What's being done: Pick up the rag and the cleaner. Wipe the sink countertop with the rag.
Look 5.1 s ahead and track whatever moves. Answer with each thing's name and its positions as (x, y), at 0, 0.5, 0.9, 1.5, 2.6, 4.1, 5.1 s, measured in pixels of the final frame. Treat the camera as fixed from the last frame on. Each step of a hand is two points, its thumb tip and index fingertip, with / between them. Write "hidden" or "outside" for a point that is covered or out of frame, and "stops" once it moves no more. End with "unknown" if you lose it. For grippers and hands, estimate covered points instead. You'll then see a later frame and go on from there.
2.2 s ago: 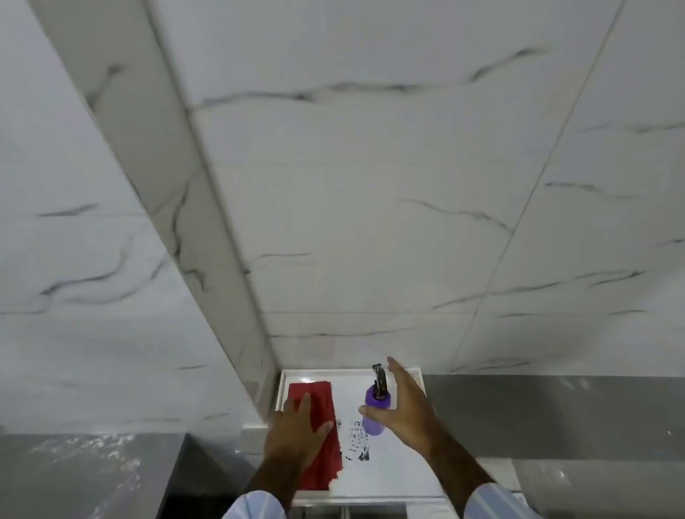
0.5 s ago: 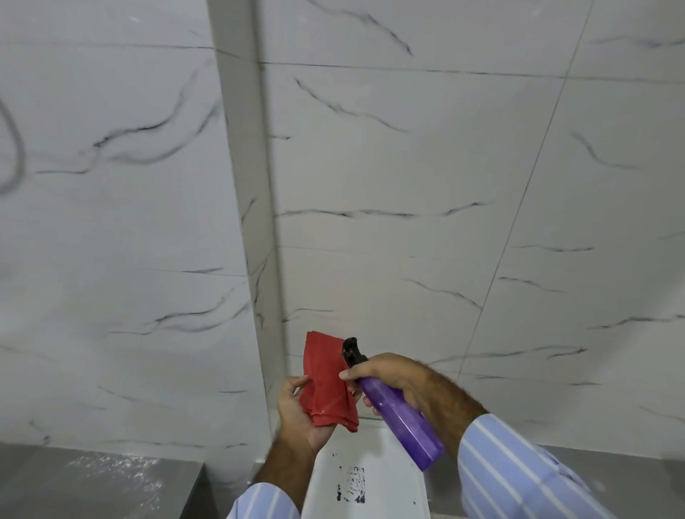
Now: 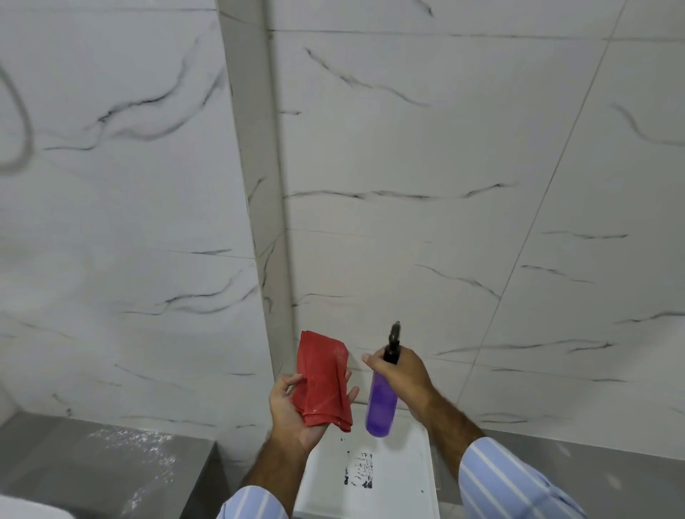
red rag: (323, 381) (314, 417) (302, 431) (236, 485) (68, 488) (109, 462) (155, 466)
purple spray bottle: (384, 387) (377, 426) (379, 435) (369, 432) hidden hidden hidden
left hand: (312, 377)/(333, 364) (308, 414)/(332, 408) (297, 427)/(318, 421) unknown
right hand: (363, 357)/(372, 366) (357, 416)/(367, 414) (356, 432)/(375, 406) (259, 432)/(255, 442) (100, 494)/(91, 484) (101, 475)/(105, 450) (142, 476)/(158, 447)

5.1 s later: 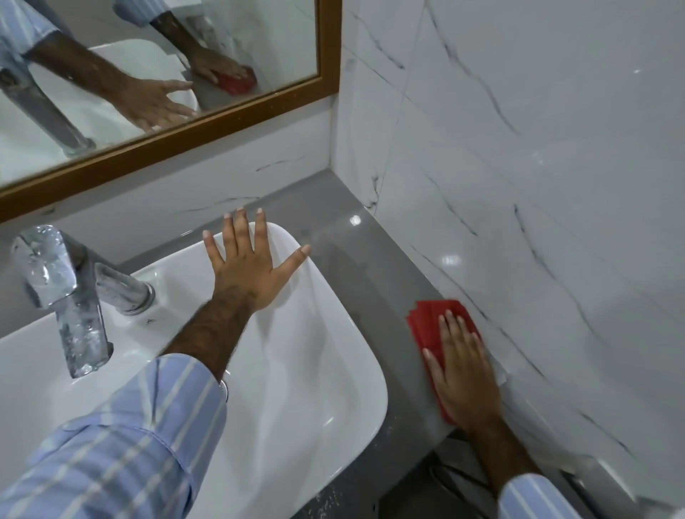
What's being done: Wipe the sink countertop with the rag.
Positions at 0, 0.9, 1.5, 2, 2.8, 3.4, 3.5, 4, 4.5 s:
red rag: (442, 351) (467, 375) (440, 376) (417, 387) (341, 480) (301, 511) (310, 504) outside outside
left hand: (304, 248)/(256, 211) (306, 249)/(257, 213) (307, 247)/(257, 212) (241, 477)/(212, 435) outside outside outside outside outside
right hand: (427, 351)/(444, 322) (459, 385)/(467, 350) (432, 392)/(436, 355) (409, 394)/(410, 351) (339, 497)/(342, 442) outside/(302, 483) outside/(313, 479) outside/(277, 518) outside

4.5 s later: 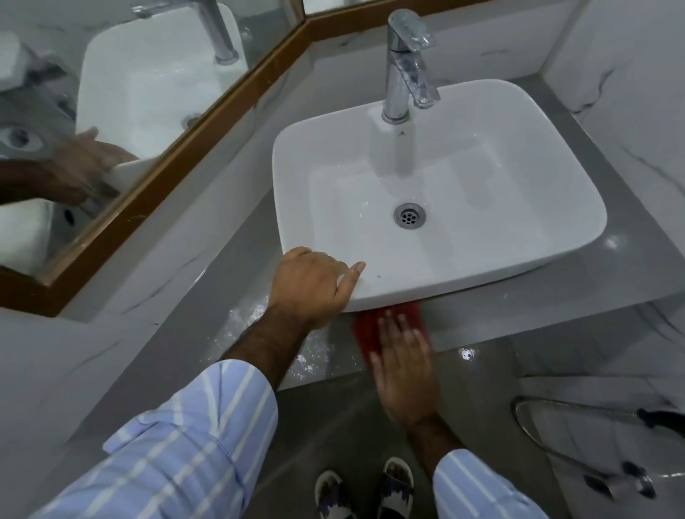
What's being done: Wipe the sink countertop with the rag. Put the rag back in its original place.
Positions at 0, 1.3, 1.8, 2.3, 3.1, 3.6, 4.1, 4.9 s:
red rag: (387, 332) (295, 343) (251, 353) (179, 376) (321, 348) (230, 367) (265, 377) (481, 421)
left hand: (356, 260)/(334, 285) (14, 347)/outside (18, 343)/outside (18, 343)/outside (22, 346)/outside (52, 351)/outside (233, 363)/(216, 361) (439, 394)/(428, 382)
right hand: (373, 354)/(384, 322) (284, 347)/(295, 311) (245, 370)/(237, 333) (173, 394)/(175, 351) (313, 354)/(325, 317) (221, 400)/(215, 357) (284, 394)/(297, 395) (543, 422)/(570, 459)

